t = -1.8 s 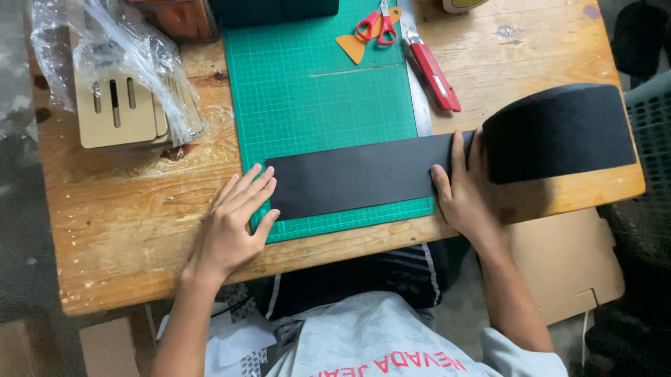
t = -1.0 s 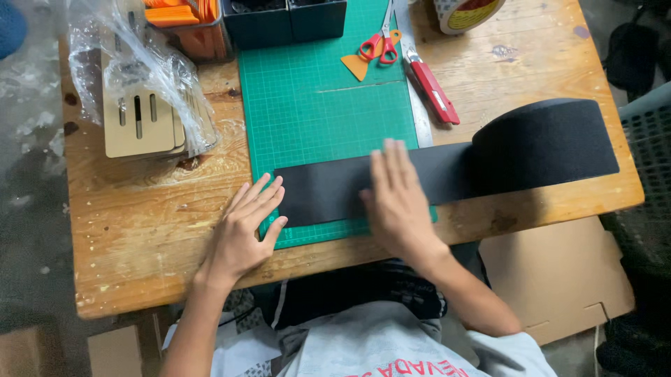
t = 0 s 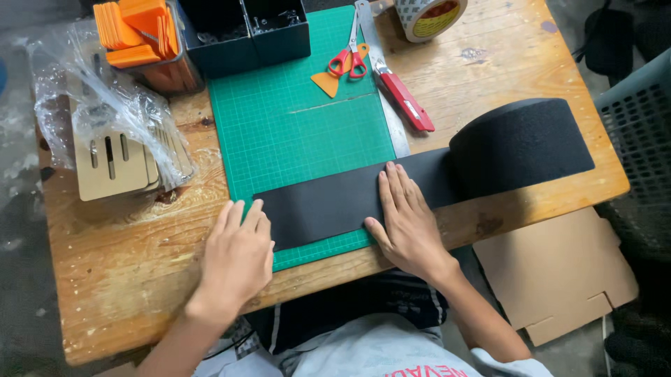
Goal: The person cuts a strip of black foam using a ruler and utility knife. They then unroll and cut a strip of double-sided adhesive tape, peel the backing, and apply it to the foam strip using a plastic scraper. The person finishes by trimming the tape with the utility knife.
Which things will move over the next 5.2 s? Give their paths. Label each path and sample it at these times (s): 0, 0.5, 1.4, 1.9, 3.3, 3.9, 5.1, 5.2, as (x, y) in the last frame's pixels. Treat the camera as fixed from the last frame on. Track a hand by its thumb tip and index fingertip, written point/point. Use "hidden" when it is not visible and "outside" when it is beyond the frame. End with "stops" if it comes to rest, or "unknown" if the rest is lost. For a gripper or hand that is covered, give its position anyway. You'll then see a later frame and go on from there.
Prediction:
steel ruler: (384, 89) (384, 89) (384, 89) (370, 77) (408, 244) (426, 234) (442, 226) (444, 226)
red utility knife: (405, 98) (405, 98) (394, 80) (383, 88) (434, 271) (431, 270) (425, 260) (425, 260)
left hand: (271, 245)/(263, 217) (370, 200)/(393, 181) (366, 195)/(360, 198) (365, 194)/(359, 199) (371, 197)/(365, 199) (365, 198)/(389, 189) (358, 202)/(394, 179) (358, 202)/(395, 179)
right hand: (365, 220)/(380, 175) (364, 219)/(381, 177) (378, 103)/(407, 89) (376, 101)/(403, 95) (411, 267)/(404, 255) (418, 264)/(413, 245) (416, 258)/(415, 237) (418, 262)/(417, 236)

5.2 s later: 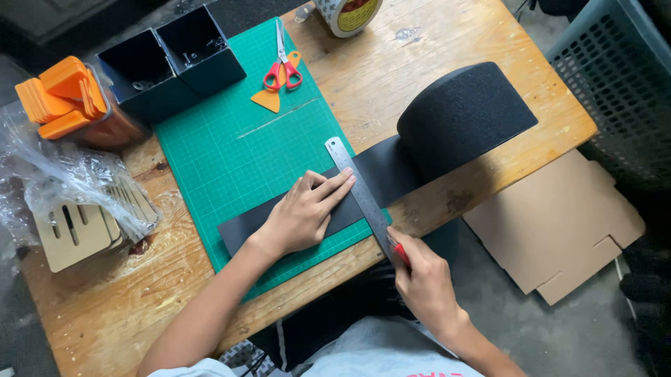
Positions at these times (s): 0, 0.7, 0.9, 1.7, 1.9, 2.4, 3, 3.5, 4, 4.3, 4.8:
red utility knife: (401, 252) (417, 260) (418, 260) (409, 227) (391, 201) (344, 180) (342, 183) (381, 243) (355, 193) (359, 184) (316, 115)
right hand: (397, 255)/(389, 230) (398, 260)/(394, 240) (400, 258)/(395, 237) (402, 244)/(403, 210) (398, 219)/(403, 190) (373, 199)/(369, 166) (379, 218)/(369, 176) (409, 272)/(404, 227) (382, 204)/(379, 166) (386, 205)/(383, 167) (346, 147)/(340, 103)

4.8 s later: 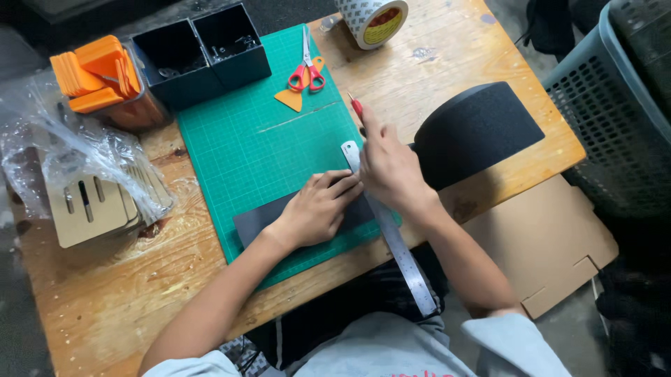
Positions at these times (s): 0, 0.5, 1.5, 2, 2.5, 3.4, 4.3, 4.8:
steel ruler: (389, 228) (387, 226) (392, 215) (339, 72) (330, 65) (341, 50) (330, 62) (335, 68)
red utility knife: (359, 111) (327, 47) (339, 60) stops
left hand: (338, 211)/(364, 187) (344, 208)/(366, 182) (339, 204)/(363, 173) (343, 204)/(348, 185) stops
right hand: (367, 149)/(364, 107) (339, 78)/(340, 40) (411, 261)/(413, 233) (353, 109)/(357, 93) (346, 90)/(346, 82) (361, 70)/(364, 64) (344, 78)/(348, 63) (385, 147)/(400, 125)

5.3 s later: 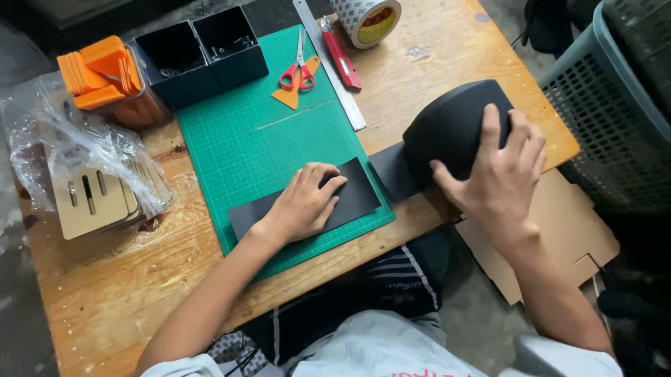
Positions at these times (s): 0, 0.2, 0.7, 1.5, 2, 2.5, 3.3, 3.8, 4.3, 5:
black foam roll: (459, 130) (449, 127) (410, 36) (424, 41) stops
black foam strip: (304, 205) (304, 205) (304, 205) (308, 204) (318, 197) (251, 129) stops
patterned double-sided tape roll: (367, 19) (367, 19) (367, 19) (367, 19) (367, 19) (367, 19) outside (338, 177) (360, 193) (416, 154)
left hand: (336, 197)/(342, 181) (336, 198)/(342, 181) (337, 198)/(341, 182) (340, 196)/(347, 171) (330, 202)/(331, 164) (273, 182)/(267, 153) (296, 192)/(303, 183) (318, 191)/(303, 175) (331, 209)/(327, 193) (297, 221)/(299, 229)
right hand: (439, 160)/(492, 109) (415, 167)/(456, 111) (372, 76)/(415, 13) (412, 88)/(428, 59) (386, 173)/(382, 173) (314, 103)/(313, 106) outside (362, 166)/(353, 136) (377, 180)/(385, 147) (406, 173)/(429, 143)

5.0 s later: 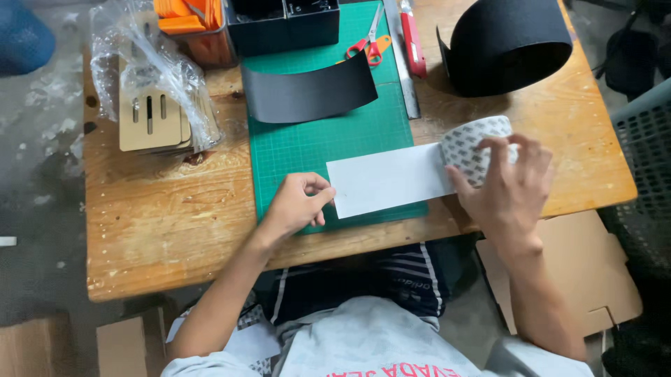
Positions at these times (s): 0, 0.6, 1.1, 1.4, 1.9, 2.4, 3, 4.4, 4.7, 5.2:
patterned double-sided tape roll: (478, 150) (507, 150) (500, 150) (500, 148) (507, 141) (511, 141) (511, 148) (513, 150) (515, 149) (517, 144)
left hand: (334, 189)/(334, 197) (291, 192)/(296, 202) (294, 206)/(288, 187) (295, 210)/(290, 185) (275, 211)/(268, 181) (282, 212)/(277, 185) stops
right hand: (453, 171)/(488, 145) (510, 148)/(557, 129) (508, 148)/(554, 129) (511, 142)/(553, 131) (507, 133)/(539, 123) (491, 148)/(543, 129) (491, 156)/(543, 133) (494, 160)/(540, 136) (494, 159)/(541, 133) (493, 156)/(545, 131)

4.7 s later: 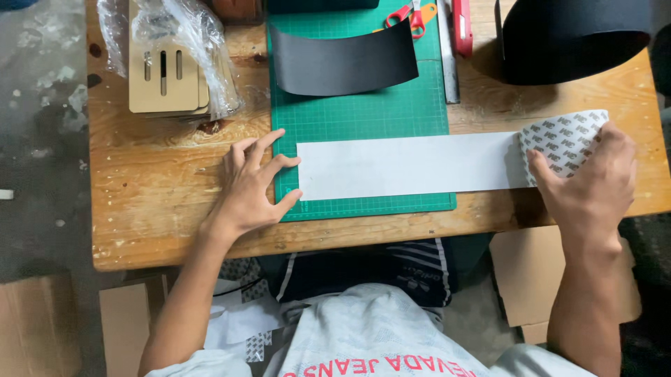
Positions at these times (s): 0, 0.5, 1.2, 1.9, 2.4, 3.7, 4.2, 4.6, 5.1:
red-handled scissors: (409, 16) (409, 16) (409, 16) (409, 16) (409, 16) (409, 16) (412, 10) (454, 14) (431, 102)
right hand: (538, 154)/(600, 131) (538, 151)/(605, 130) (537, 150)/(603, 134) (526, 155)/(604, 119) (512, 154)/(599, 113) (450, 85)/(460, 79) (411, 16)/(429, 18) (471, 21)/(484, 38) (426, 116)/(442, 115)

